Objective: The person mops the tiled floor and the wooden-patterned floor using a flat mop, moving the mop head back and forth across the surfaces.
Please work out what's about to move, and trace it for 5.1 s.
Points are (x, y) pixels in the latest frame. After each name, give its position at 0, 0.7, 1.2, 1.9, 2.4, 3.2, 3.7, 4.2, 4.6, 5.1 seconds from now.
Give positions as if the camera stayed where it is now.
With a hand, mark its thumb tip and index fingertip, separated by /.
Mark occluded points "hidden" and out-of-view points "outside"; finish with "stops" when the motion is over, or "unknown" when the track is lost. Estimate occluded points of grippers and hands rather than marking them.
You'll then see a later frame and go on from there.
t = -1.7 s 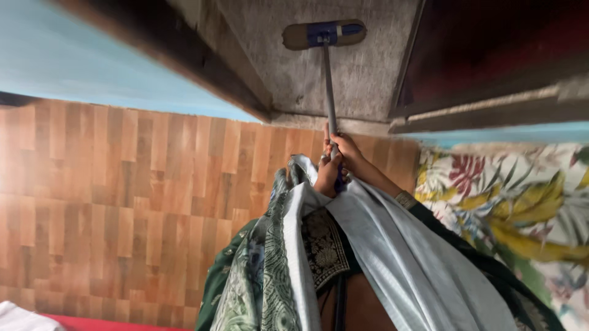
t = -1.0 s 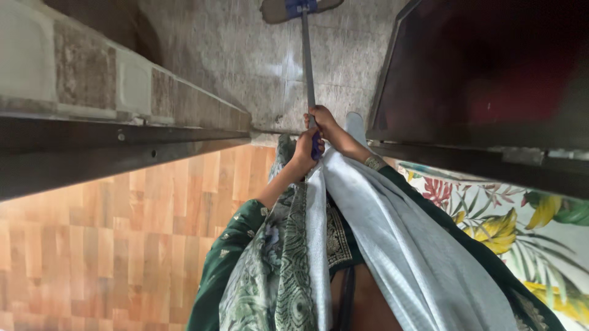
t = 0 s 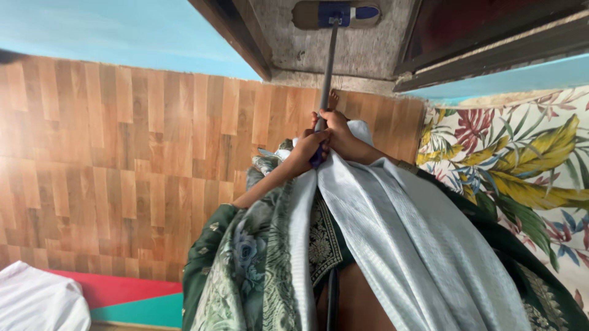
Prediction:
flat mop with grey and purple handle: (328, 78) outside (350, 13) (322, 99) (344, 47) (356, 23) (365, 21) (348, 81) (353, 123) (365, 135)
left hand: (328, 131)/(326, 138) (368, 45)/(359, 48) (358, 58)/(354, 65) (322, 151)/(321, 157) (349, 105)/(347, 109) (355, 64)/(357, 72) (359, 78)/(353, 53) (367, 159)/(364, 147) (385, 209)/(391, 198) (398, 199)/(403, 191)
right hand: (322, 109)/(315, 117) (359, 23)/(355, 20) (346, 32)/(345, 32) (314, 127)/(312, 129) (337, 85)/(335, 84) (349, 42)/(364, 32) (364, 35)/(363, 34) (352, 113)/(346, 109) (375, 161)/(368, 149) (383, 167)/(376, 155)

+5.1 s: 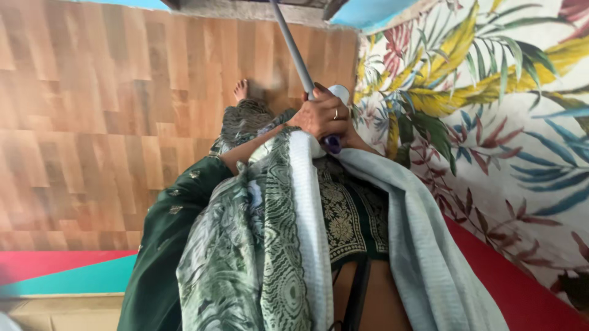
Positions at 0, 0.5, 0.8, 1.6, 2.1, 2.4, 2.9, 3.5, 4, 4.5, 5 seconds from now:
flat mop with grey and purple handle: (298, 61) (292, 53) (277, 42) (266, 37) (253, 25) (253, 25) (258, 29) (258, 29) (259, 26) (259, 30) (261, 32)
left hand: (336, 134)/(340, 124) (329, 112)/(335, 102) (316, 123)/(319, 110) (306, 99)/(307, 85) (308, 112)/(303, 94) (308, 108)/(304, 96) (301, 107)/(300, 96) (302, 98)/(293, 94) (303, 102)/(294, 96) (304, 105)/(298, 97) (304, 106)/(301, 97)
right hand: (321, 100)/(313, 87) (316, 92)/(307, 79) (313, 85)/(299, 67) (287, 74)/(290, 43) (270, 76)/(261, 68) (283, 85)/(267, 73) (271, 74)/(265, 64) (266, 70)/(262, 60) (264, 74)/(260, 66) stops

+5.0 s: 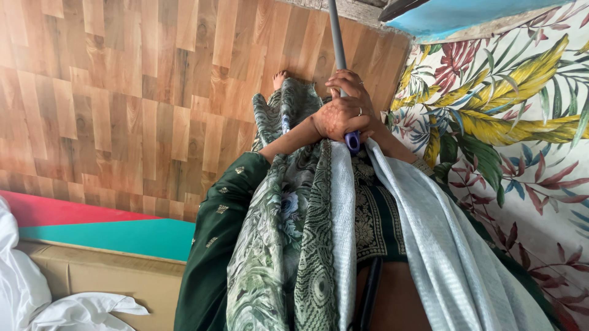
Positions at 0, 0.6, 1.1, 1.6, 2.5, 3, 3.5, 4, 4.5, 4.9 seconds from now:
flat mop with grey and purple handle: (339, 51) (337, 48) (341, 48) (338, 52) (338, 47) (329, 68) (331, 84) (330, 110) (319, 86) (326, 83)
left hand: (369, 133)/(369, 124) (369, 131)/(362, 122) (371, 133)/(367, 123) (366, 143)/(363, 131) (360, 144)/(361, 125) (350, 165)/(350, 146) (353, 159)/(356, 146) (368, 194)/(366, 180) (344, 153)/(338, 144) (342, 154)/(346, 142)
right hand: (331, 91)/(329, 84) (331, 91)/(329, 82) (333, 91)/(332, 83) (329, 104)/(328, 91) (328, 97)/(325, 88) (320, 113)/(318, 100) (343, 133)/(330, 107) (364, 161)/(342, 134) (317, 117)/(318, 105) (321, 109)/(323, 101)

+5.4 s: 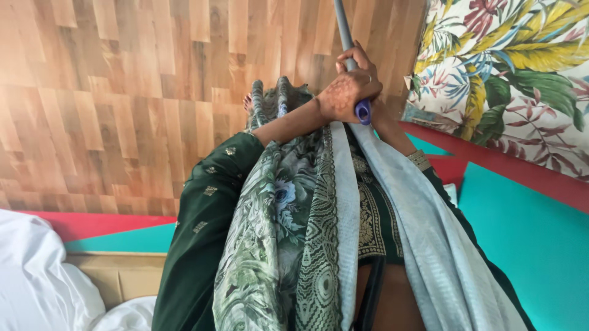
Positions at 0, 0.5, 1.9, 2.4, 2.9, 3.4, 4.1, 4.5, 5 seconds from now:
flat mop with grey and purple handle: (345, 35) (333, 37) (329, 55) (369, 70) (391, 67) (393, 55) (387, 30) (389, 41) (406, 43)
left hand: (368, 114)/(372, 97) (354, 115)/(356, 104) (316, 127)/(306, 118) (375, 140)/(369, 131) (392, 154)/(387, 147) (398, 145)/(393, 139) (407, 100)/(401, 85) (394, 112)/(406, 100) (436, 125)/(451, 104)
right hand: (339, 64)/(343, 59) (325, 70)/(329, 66) (300, 79)/(306, 71) (344, 69)/(351, 71) (351, 62)/(357, 66) (350, 45)/(358, 50) (359, 34)/(359, 30) (372, 44)/(372, 42) (397, 48)/(395, 46)

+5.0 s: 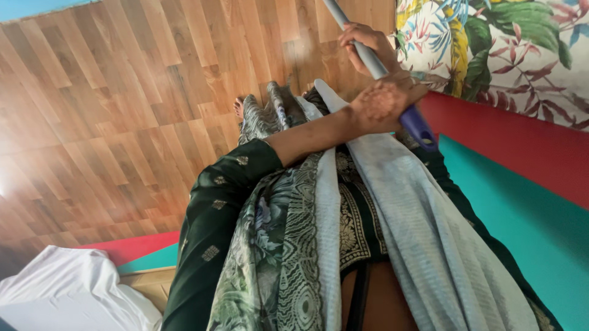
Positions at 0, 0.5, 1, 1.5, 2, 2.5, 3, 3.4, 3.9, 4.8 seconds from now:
flat mop with grey and purple handle: (354, 39) (374, 14) outside (377, 2) (356, 13) (325, 28) outside outside outside outside
left hand: (409, 120)/(419, 94) (453, 67)/(452, 53) (460, 42)/(477, 21) (456, 75)/(473, 58) (421, 97)/(413, 79) (396, 108)/(384, 97) (449, 0)/outside outside (388, 7)/outside (364, 64)/(365, 53)
right hand: (348, 44)/(345, 43) (366, 21)/(366, 19) outside (374, 3)/outside (343, 11)/(347, 1) (307, 15)/(310, 6) outside outside outside outside

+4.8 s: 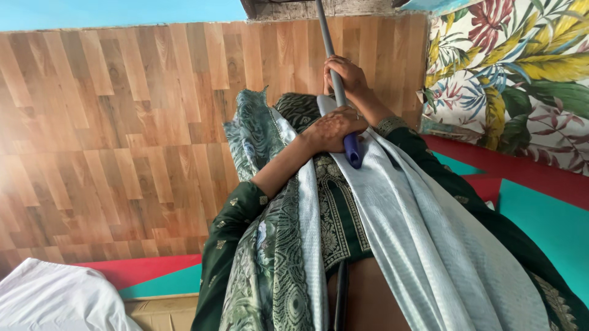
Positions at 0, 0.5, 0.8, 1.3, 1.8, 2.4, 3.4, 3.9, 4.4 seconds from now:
flat mop with grey and purple handle: (331, 57) (325, 63) (327, 54) outside outside outside outside outside outside
left hand: (356, 141)/(358, 133) (347, 133)/(348, 124) (348, 133)/(353, 124) (352, 98)/(362, 86) (337, 6)/outside (347, 47)/(346, 52) (370, 8)/(365, 14) outside (366, 43)/(365, 49)
right hand: (327, 75)/(328, 71) (328, 73)/(328, 73) (324, 59)/(321, 68) (335, 17)/(331, 28) outside outside outside outside (340, 7)/outside

